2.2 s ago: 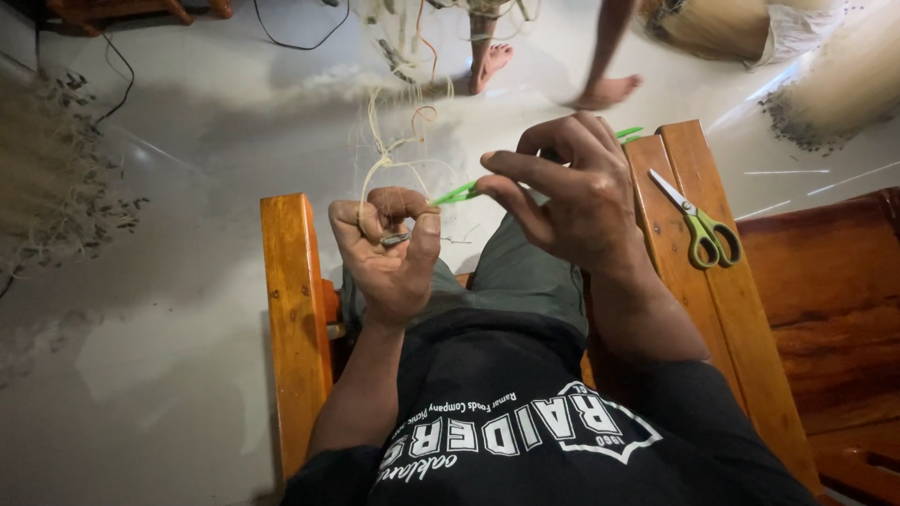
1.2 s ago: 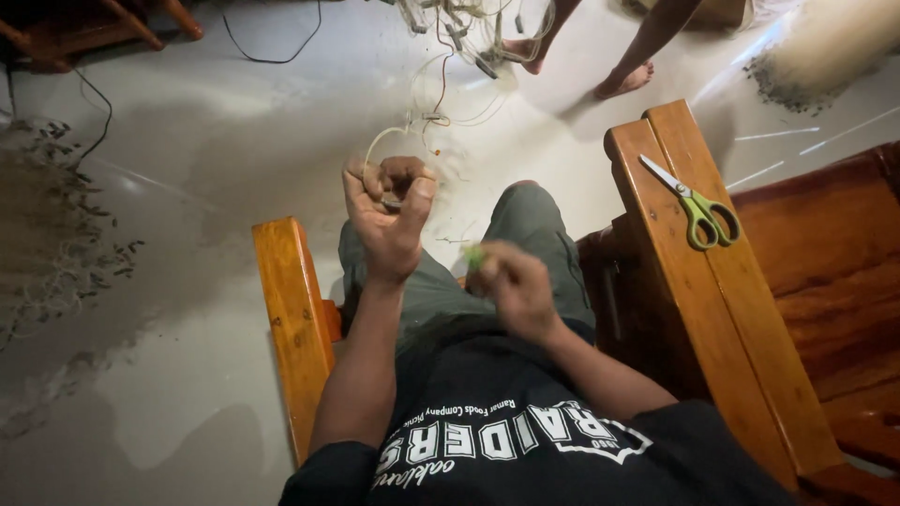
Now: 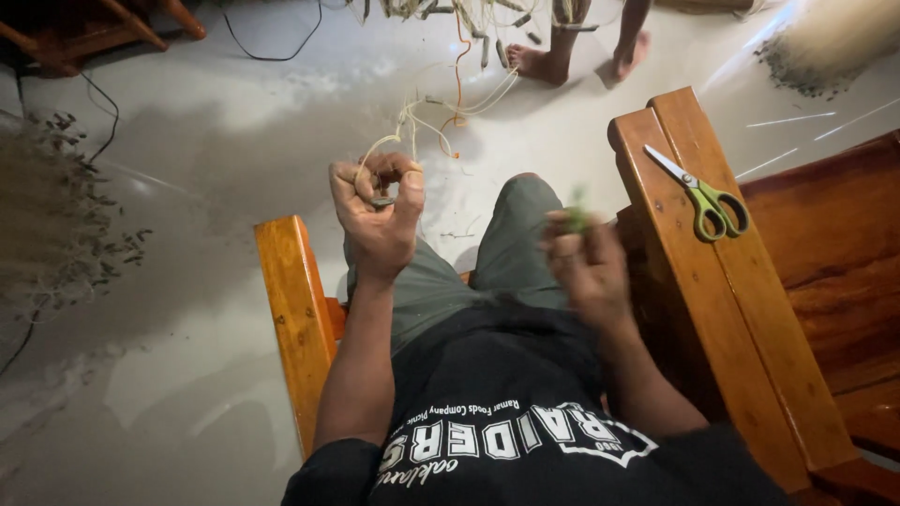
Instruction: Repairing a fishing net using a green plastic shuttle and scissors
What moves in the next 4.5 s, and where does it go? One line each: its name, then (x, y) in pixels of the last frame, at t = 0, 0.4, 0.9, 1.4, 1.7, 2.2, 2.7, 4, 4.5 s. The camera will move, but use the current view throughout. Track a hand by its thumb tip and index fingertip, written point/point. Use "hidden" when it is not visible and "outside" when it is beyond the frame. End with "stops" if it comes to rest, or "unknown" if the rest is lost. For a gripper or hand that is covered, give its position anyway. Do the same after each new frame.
green plastic netting shuttle: (577, 218) (497, 261) (492, 256) (568, 209) (499, 182) (466, 182) (423, 222) (495, 280) (539, 270)
fishing net with weighted line: (401, 135) (401, 140) (389, 149) (367, 150) (389, 158) (385, 168) (404, 157) (358, 127) (330, 129)
left hand: (413, 174)/(371, 196) (415, 185)/(367, 203) (406, 192)/(360, 214) (386, 182)/(350, 214) (395, 197)/(358, 211) (398, 205)/(365, 221) (437, 200)/(395, 211) (417, 140)/(372, 167) (385, 145)/(348, 169)
right hand: (567, 240)/(553, 232) (486, 267)/(495, 280) (482, 267)/(496, 271) (553, 224)/(555, 215) (493, 187)/(493, 159) (460, 181)/(461, 165) (432, 227)/(431, 184) (489, 292)/(503, 305) (531, 289)/(538, 294)

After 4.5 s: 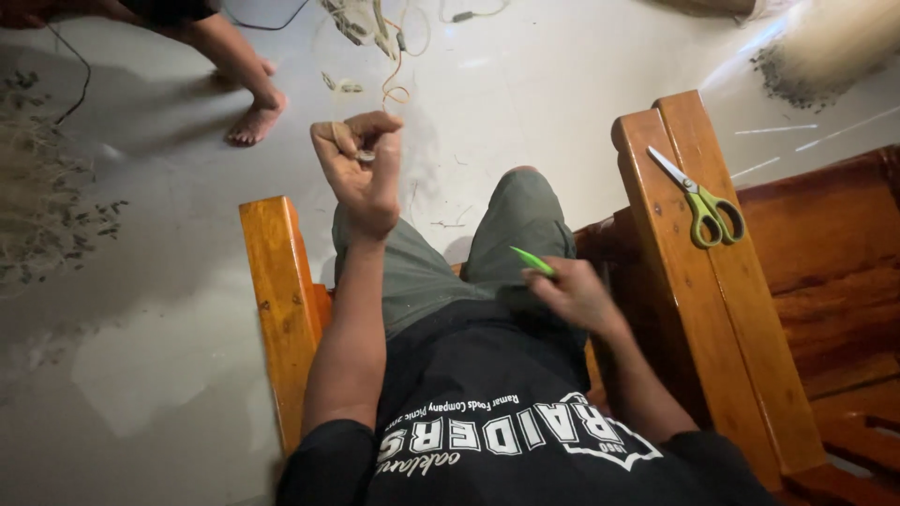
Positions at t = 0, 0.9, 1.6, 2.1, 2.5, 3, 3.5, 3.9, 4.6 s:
green plastic netting shuttle: (539, 266) (480, 151) (778, 264) (527, 258) (491, 291) (492, 306) (442, 370) (470, 276) (476, 143)
fishing net with weighted line: (337, 107) (366, 132) (395, 98) (366, 98) (376, 105) (379, 105) (365, 125) (383, 120) (398, 120)
left hand: (395, 127)/(354, 150) (374, 162)/(382, 187) (399, 134)/(393, 172) (371, 135)/(363, 170) (398, 130)/(360, 176) (366, 152)/(338, 166) (395, 185)/(351, 191) (420, 175)/(364, 190) (443, 196)/(383, 198)
right hand: (530, 285)/(536, 290) (471, 150)/(476, 133) (586, 219)/(593, 209) (515, 269)/(520, 288) (488, 300)/(496, 312) (490, 319)/(503, 324) (446, 369)/(463, 362) (505, 292)/(509, 277) (477, 147)/(485, 114)

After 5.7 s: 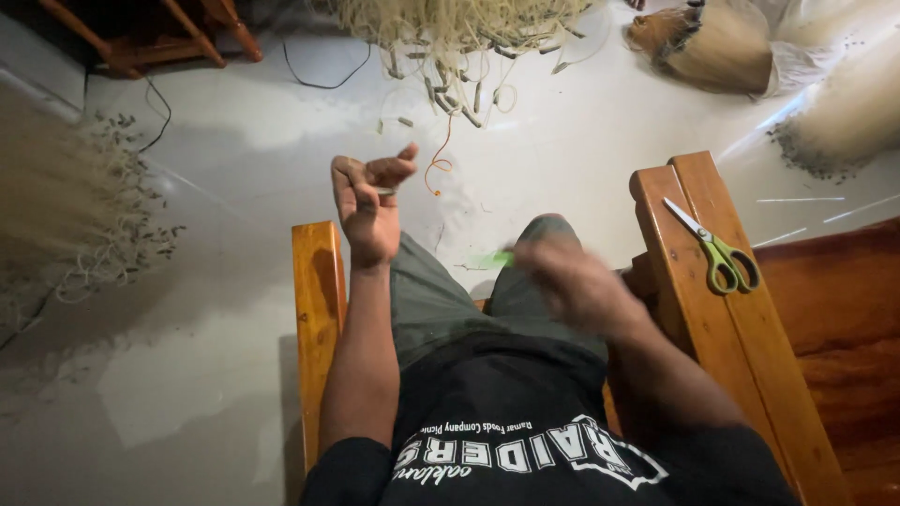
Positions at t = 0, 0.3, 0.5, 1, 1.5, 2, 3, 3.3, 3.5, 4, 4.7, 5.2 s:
green plastic netting shuttle: (503, 259) (486, 191) (472, 201) (689, 246) (441, 357) (430, 367) (440, 406) (441, 411) (491, 399) (532, 174) (634, 239) (603, 263)
fishing net with weighted line: (380, 135) (401, 158) (416, 160) (422, 143) (436, 146) (430, 156) (423, 156) (455, 150) (453, 147) (467, 137) (505, 114) (468, 118)
left hand: (363, 191)/(365, 182) (378, 233)/(383, 213) (376, 227)/(397, 217) (392, 194)/(409, 192) (438, 193)/(410, 204) (423, 200)/(410, 213) (436, 200)/(423, 193) (471, 207)/(462, 195) (447, 191)/(455, 189) (440, 176)/(459, 189) (500, 135)/(510, 153) (440, 133)/(456, 151)
right hand: (526, 275)/(517, 279) (501, 196)/(490, 184) (483, 203)/(475, 189) (645, 261)/(602, 248) (453, 355)/(431, 339) (447, 365)/(434, 357) (447, 400)/(427, 398) (460, 395)/(421, 396) (497, 373)/(456, 358) (535, 171)/(538, 157) (614, 212)/(604, 193) (606, 283)/(607, 271)

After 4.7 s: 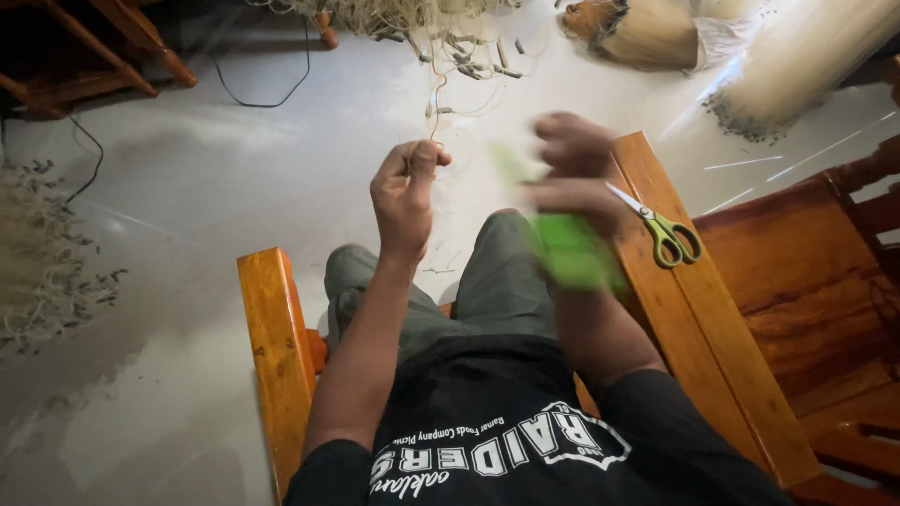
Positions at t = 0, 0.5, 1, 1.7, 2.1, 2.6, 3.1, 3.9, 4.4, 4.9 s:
green plastic netting shuttle: (560, 232) (550, 254) (462, 365) (453, 333) (451, 352) (490, 218) (469, 215) (563, 337) (469, 282) (529, 284)
fishing net with weighted line: (429, 121) (396, 128) (408, 146) (348, 173) (381, 182) (404, 162) (398, 168) (350, 163) (374, 158) (365, 161)
left hand: (427, 142)/(441, 158) (369, 146)/(390, 162) (423, 168)/(413, 173) (332, 232)/(346, 236) (338, 239)/(355, 244) (400, 234)/(392, 226) (410, 234)/(403, 227) (361, 206)/(364, 201) (384, 220)/(362, 215) (392, 212)/(356, 219)
right hand: (539, 208)/(524, 191) (555, 273)/(555, 262) (466, 362)/(470, 363) (457, 341)/(460, 342) (454, 360)/(460, 359) (504, 222)/(499, 197) (473, 214)/(474, 195) (512, 327)/(502, 329) (451, 301)/(444, 280) (502, 301)/(483, 292)

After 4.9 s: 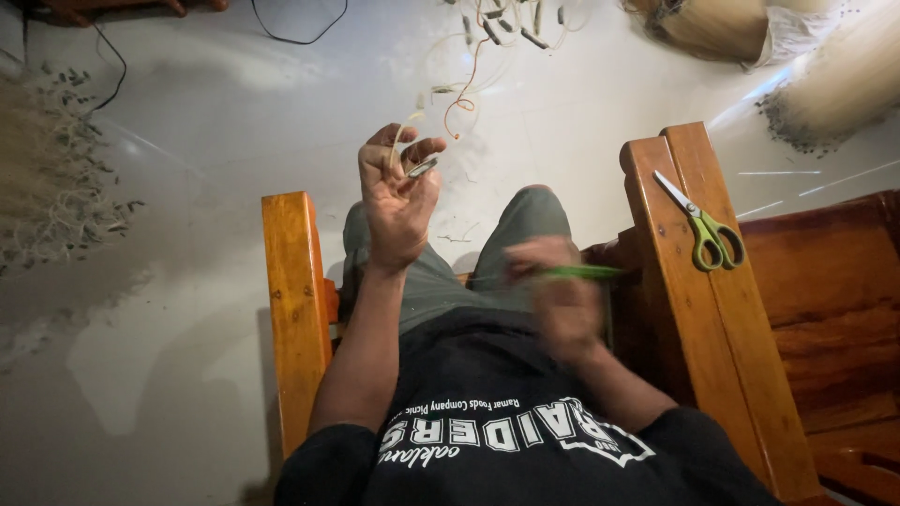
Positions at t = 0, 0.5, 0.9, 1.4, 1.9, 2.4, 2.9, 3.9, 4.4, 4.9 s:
green plastic netting shuttle: (574, 271) (713, 185) (561, 118) (513, 190) (522, 308) (524, 310) (570, 285) (473, 365) (600, 407) (574, 390)
fishing net with weighted line: (418, 114) (409, 110) (444, 120) (432, 130) (420, 132) (426, 145) (406, 134) (386, 143) (385, 144) (409, 137)
left hand: (437, 174)/(398, 176) (428, 172)/(397, 172) (450, 186)/(421, 186) (462, 216)/(427, 197) (414, 217)/(394, 204) (433, 231)/(405, 214) (422, 217)/(386, 207) (410, 220)/(379, 212) (409, 218)/(380, 212) (446, 205)/(400, 202)
right hand: (541, 285)/(523, 272) (740, 203)/(741, 193) (532, 119)/(500, 127) (509, 210)/(469, 222) (524, 313)/(503, 303) (532, 331)/(513, 328) (553, 298)/(542, 310) (475, 364)/(460, 363) (575, 397)/(543, 402) (550, 381)/(514, 377)

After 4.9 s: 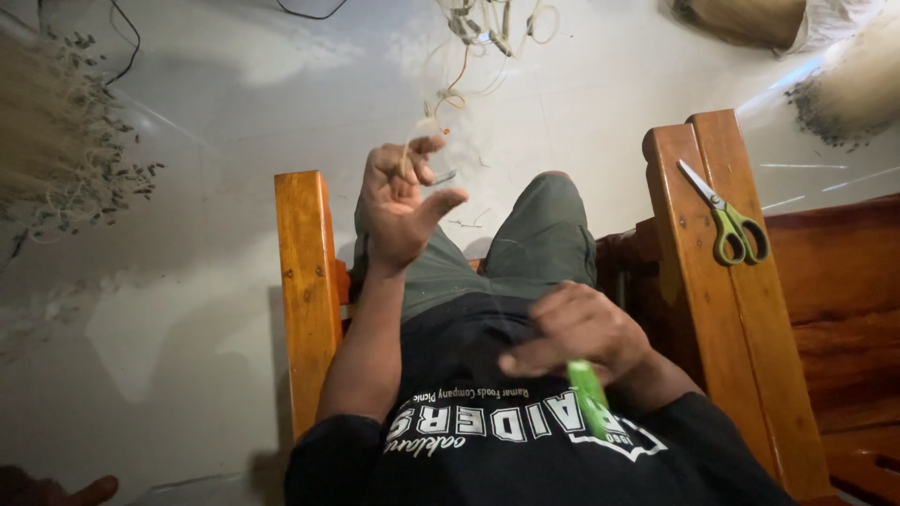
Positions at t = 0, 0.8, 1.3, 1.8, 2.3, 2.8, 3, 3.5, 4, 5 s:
green plastic netting shuttle: (586, 387) (492, 169) (493, 184) (650, 201) (584, 226) (530, 266) (515, 282) (559, 175) (525, 184) (569, 150)
fishing net with weighted line: (425, 122) (431, 132) (469, 103) (437, 110) (438, 118) (427, 115) (432, 104) (460, 120) (453, 124) (535, 81)
left hand: (460, 193)/(414, 189) (418, 187)/(415, 205) (478, 161)/(468, 179) (419, 158)/(416, 175) (412, 169)/(401, 182) (436, 162)/(392, 181) (441, 154)/(401, 171) (457, 186)/(430, 176) (469, 210)/(442, 191) (558, 136)/(551, 107)
right hand: (563, 377)/(525, 370) (490, 170)/(494, 152) (493, 196)/(487, 178) (638, 225)/(630, 181) (562, 237)/(565, 257) (523, 282)/(525, 292) (518, 286)/(530, 294) (571, 168)/(571, 147) (530, 168)/(537, 171) (542, 163)/(535, 159)

